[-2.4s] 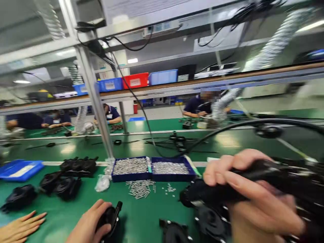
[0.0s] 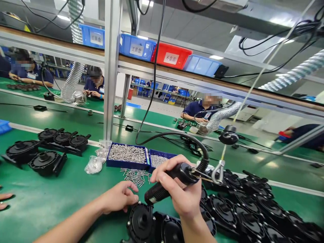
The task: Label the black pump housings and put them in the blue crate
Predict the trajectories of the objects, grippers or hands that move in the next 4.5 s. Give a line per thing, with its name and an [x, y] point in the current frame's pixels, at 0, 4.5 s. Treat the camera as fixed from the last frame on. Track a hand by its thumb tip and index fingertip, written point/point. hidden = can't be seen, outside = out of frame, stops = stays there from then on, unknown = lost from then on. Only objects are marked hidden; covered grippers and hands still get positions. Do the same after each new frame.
black electric screwdriver: [170, 184] [163, 184]
right hand: [161, 172]/[168, 171] [142, 185]/[152, 177]

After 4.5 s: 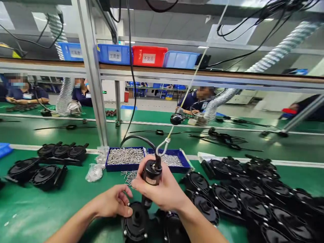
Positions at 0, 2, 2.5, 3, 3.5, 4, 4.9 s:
black pump housing: hidden [139, 236] [139, 233] [138, 230] [137, 225] stops
black electric screwdriver: [151, 181] [146, 183] [143, 185] [131, 183] [131, 182] [132, 189] [139, 195]
right hand: [130, 185]/[141, 176] [129, 196]/[139, 178] [125, 209]/[135, 182] [110, 207]/[123, 177] [138, 182]/[120, 172] [122, 185]/[124, 175] [131, 199]/[128, 179]

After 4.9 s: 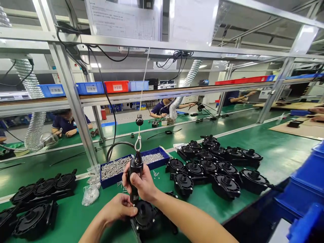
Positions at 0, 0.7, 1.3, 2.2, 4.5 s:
black electric screwdriver: [135, 176] [134, 174] [133, 174] [128, 177] [142, 174]
left hand: [139, 211]/[133, 209] [138, 212]/[133, 205] [139, 212]/[136, 204] [140, 210]/[132, 204] [132, 185]/[131, 185]
right hand: [130, 176]/[126, 172] [129, 174]/[125, 172] [126, 175]/[124, 172] [115, 182]/[122, 180] [129, 181]/[132, 178]

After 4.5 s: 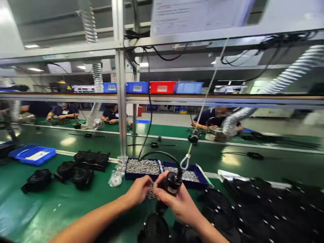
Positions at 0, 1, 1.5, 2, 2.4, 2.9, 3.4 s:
black pump housing: [156, 229] [156, 229] [156, 229] [156, 229] [160, 232] [162, 231] [163, 230]
left hand: [153, 191]/[152, 190] [129, 207]/[133, 206] [132, 203]/[132, 210] [139, 206]/[136, 210] [146, 224]/[139, 226] [156, 236]/[143, 229] [154, 236]/[141, 224]
right hand: [154, 189]/[157, 187] [152, 188]/[156, 187] [150, 194]/[156, 188] [149, 196]/[154, 186] [149, 196]/[155, 187] [152, 184]/[157, 183] [154, 182]/[159, 183]

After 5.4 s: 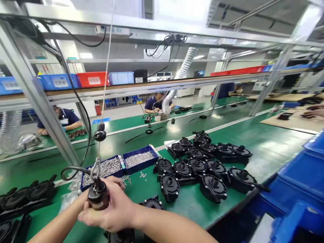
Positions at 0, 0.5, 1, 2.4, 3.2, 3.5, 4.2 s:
black pump housing: [120, 236] [120, 236] [120, 236] [112, 235] [113, 232] [112, 235] [110, 237]
black electric screwdriver: [100, 200] [103, 193] [116, 180] [105, 200] [103, 201] stops
left hand: [125, 186]/[125, 184] [142, 176]/[142, 180] [117, 203]/[109, 213] [119, 235]/[114, 231] [121, 237]/[115, 231] [118, 240]/[122, 223] [124, 232]/[125, 224]
right hand: [69, 234]/[86, 205] [76, 225]/[94, 196] [99, 187]/[109, 181] [81, 206]/[92, 198] [79, 212]/[89, 198] [80, 213]/[90, 203] [78, 213]/[91, 202]

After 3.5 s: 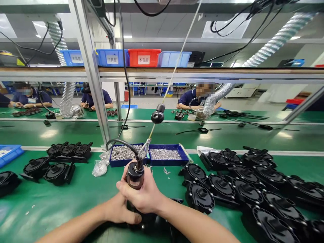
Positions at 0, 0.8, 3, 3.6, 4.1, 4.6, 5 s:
black pump housing: [145, 221] [143, 221] hidden hidden hidden hidden [135, 212]
black electric screwdriver: [135, 184] [135, 186] [143, 142] stops
roll of labels: [205, 150] [205, 150] hidden [208, 137] [147, 171] [135, 177] [135, 185]
left hand: [138, 220]/[142, 207] [144, 216]/[145, 209] unknown
right hand: [117, 186]/[125, 180] [117, 185]/[128, 180] [197, 148]/[200, 145] [206, 133]/[208, 132] [159, 169]/[156, 165] [145, 176]/[140, 165] [143, 176]/[140, 173]

